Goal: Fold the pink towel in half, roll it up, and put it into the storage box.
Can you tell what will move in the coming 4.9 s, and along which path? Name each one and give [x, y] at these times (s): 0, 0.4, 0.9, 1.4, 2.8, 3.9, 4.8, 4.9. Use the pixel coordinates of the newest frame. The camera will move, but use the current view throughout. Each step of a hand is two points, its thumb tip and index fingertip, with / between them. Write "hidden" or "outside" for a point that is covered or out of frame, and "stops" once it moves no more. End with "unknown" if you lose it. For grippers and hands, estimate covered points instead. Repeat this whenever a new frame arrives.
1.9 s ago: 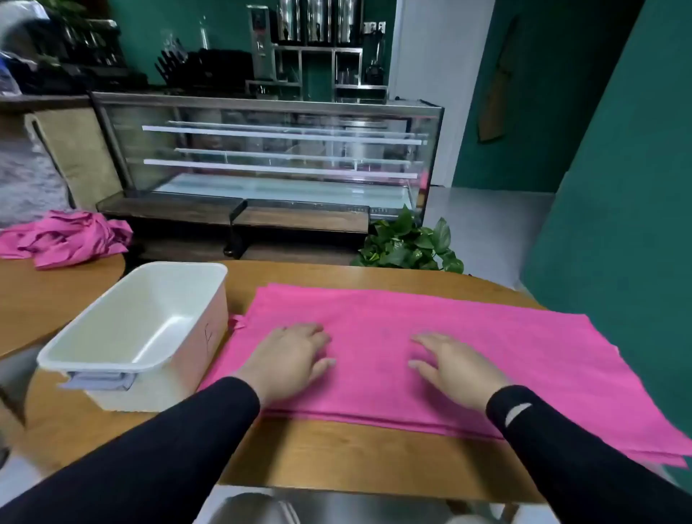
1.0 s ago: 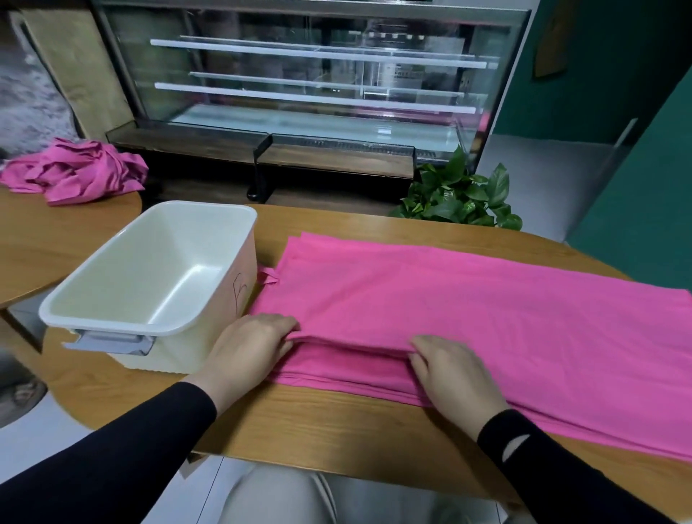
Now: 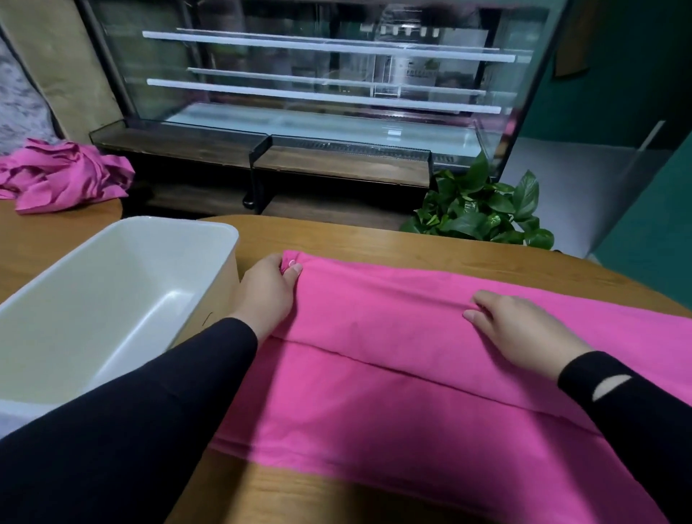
pink towel: [487, 340] [479, 332] [495, 336] [487, 327] [463, 326] [423, 310] [508, 336] [511, 331]
left hand: [295, 261]/[291, 270] [295, 258]/[286, 263] [324, 264]/[314, 249] [397, 307]/[386, 283] [537, 284]/[526, 290] [462, 360]/[476, 334] [384, 317]/[375, 319] [383, 292]/[375, 300]
right hand: [465, 311]/[486, 324] [450, 277]/[467, 294] [444, 285]/[465, 294] [520, 305]/[546, 312] outside outside/[679, 344] [669, 409]/[645, 371] [668, 411]/[643, 376]

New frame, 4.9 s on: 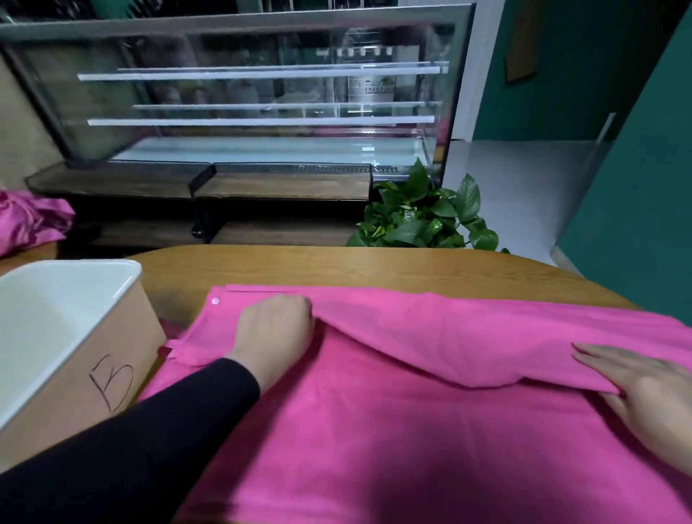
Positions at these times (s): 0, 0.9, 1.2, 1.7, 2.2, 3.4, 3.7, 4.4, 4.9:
pink towel: [438, 338] [427, 336] [417, 337] [370, 325] [350, 353] [347, 336] [351, 329] [353, 315] [354, 340]
left hand: [303, 312]/[297, 321] [388, 354]/[362, 324] [350, 313]/[357, 296] [385, 377]/[379, 374] [313, 411]/[331, 395] [307, 267]/[340, 292] [333, 274]/[330, 271] [320, 229]/[331, 238] [320, 333]/[311, 300]
right hand: [594, 403]/[572, 369] [446, 385]/[428, 346] [430, 411]/[411, 361] [418, 461]/[414, 430] [386, 411]/[420, 361] [363, 309]/[360, 309] [381, 255]/[350, 279] [364, 256]/[360, 262] [369, 311]/[397, 274]

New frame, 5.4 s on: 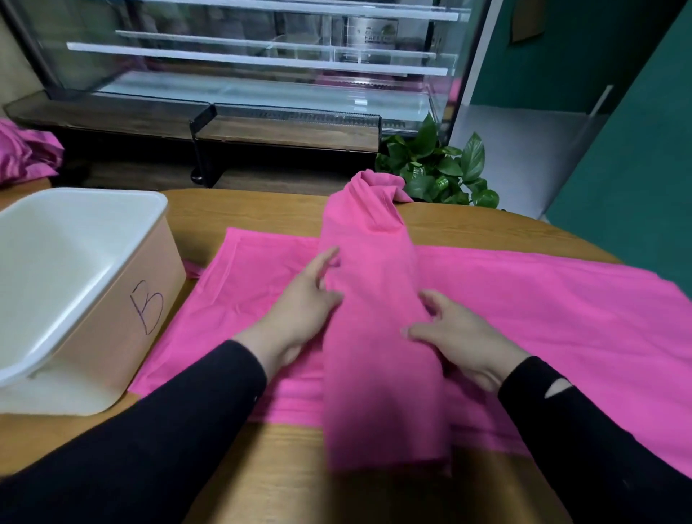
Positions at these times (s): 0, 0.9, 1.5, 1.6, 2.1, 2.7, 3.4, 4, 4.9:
pink towel: [376, 303] [370, 329] [366, 321] [367, 322] [367, 323] [366, 325] [365, 324] stops
left hand: [338, 298]/[336, 248] [298, 427]/[338, 385] [333, 439]/[328, 430] [338, 452]/[331, 435] [329, 426]/[306, 442] [338, 459]/[334, 434] [327, 419]/[318, 425] [338, 426]/[331, 394] [340, 428]/[329, 392]
right hand: [397, 331]/[407, 289] [446, 449]/[403, 435] [412, 441]/[410, 443] [412, 438]/[412, 444] [415, 431]/[423, 441] [415, 447]/[411, 431] [408, 435]/[412, 424] [407, 401]/[411, 408] [400, 416]/[395, 404]

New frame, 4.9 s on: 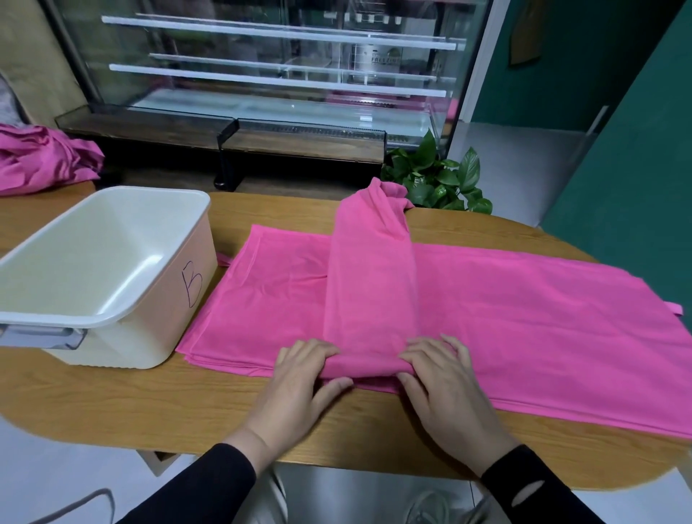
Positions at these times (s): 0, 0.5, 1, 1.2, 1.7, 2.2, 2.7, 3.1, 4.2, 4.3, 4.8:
pink towel: [373, 294] [375, 308] [376, 306] [377, 307] [377, 306] [375, 308] [375, 309] [376, 307] [375, 299] [375, 297] [375, 307]
left hand: [351, 377]/[341, 353] [341, 364]/[325, 381] [340, 381]/[339, 365] [350, 402]/[343, 357] [339, 380]/[335, 356] [333, 372]/[339, 347] [338, 384]/[337, 349] [338, 371]/[333, 360] [342, 353]/[339, 323] [343, 347]/[338, 320] [362, 365]/[345, 337]
right hand: [399, 369]/[396, 363] [398, 377]/[390, 386] [400, 376]/[402, 384] [396, 404]/[399, 377] [415, 384]/[413, 371] [412, 390]/[407, 363] [418, 381]/[414, 353] [403, 383]/[403, 349] [391, 373]/[391, 344] [383, 371]/[389, 337] [380, 371]/[387, 355]

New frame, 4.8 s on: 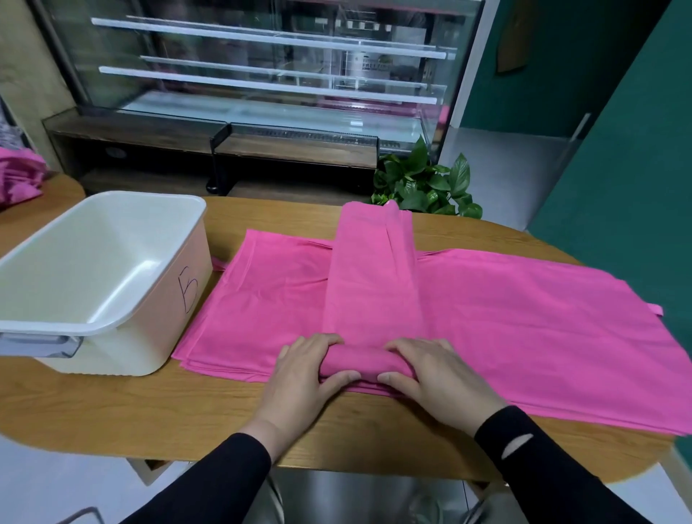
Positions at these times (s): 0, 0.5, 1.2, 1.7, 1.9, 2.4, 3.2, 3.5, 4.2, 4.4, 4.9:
pink towel: [372, 311] [373, 315] [372, 306] [377, 310] [374, 307] [375, 306] [374, 300] stops
left hand: [360, 369]/[343, 342] [355, 359]/[344, 344] [357, 330]/[336, 342] [355, 329]/[338, 343] [354, 329]/[337, 343] [352, 329]/[343, 334] [341, 331]/[342, 317] [348, 348]/[340, 302] [345, 335]/[339, 303] [349, 342]/[343, 308] [333, 317]/[336, 315]
right hand: [378, 374]/[384, 358] [402, 317]/[396, 324] [398, 270]/[406, 259] [414, 257]/[417, 267] [395, 253]/[402, 246] [401, 358]/[399, 333] [394, 360]/[399, 320] [403, 349]/[404, 321] [417, 325]/[442, 353] [419, 323]/[424, 327] [403, 349]/[409, 314]

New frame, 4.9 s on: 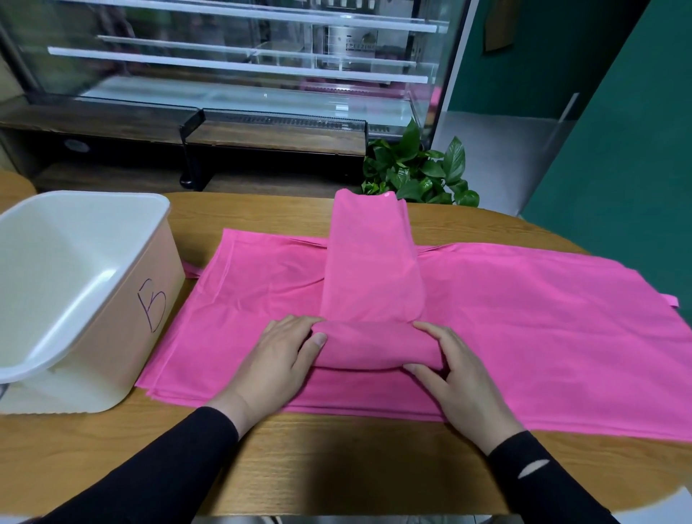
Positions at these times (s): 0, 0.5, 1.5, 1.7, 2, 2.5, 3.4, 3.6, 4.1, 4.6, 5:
left hand: [323, 332]/[328, 325] [339, 353]/[334, 317] [352, 362]/[341, 308] [347, 352]/[335, 298] [342, 342]/[328, 301] [333, 333]/[328, 311] [337, 332]/[326, 300] [342, 334]/[322, 285] [349, 340]/[329, 288] [368, 351]/[356, 301] [361, 320]/[352, 298]
right hand: [406, 364]/[411, 323] [422, 342]/[421, 315] [416, 359]/[411, 314] [405, 357]/[410, 308] [410, 354]/[418, 318] [416, 349]/[418, 320] [373, 358]/[380, 310] [374, 351]/[377, 305] [378, 360]/[378, 315] [374, 338]/[374, 324] [411, 316]/[407, 313]

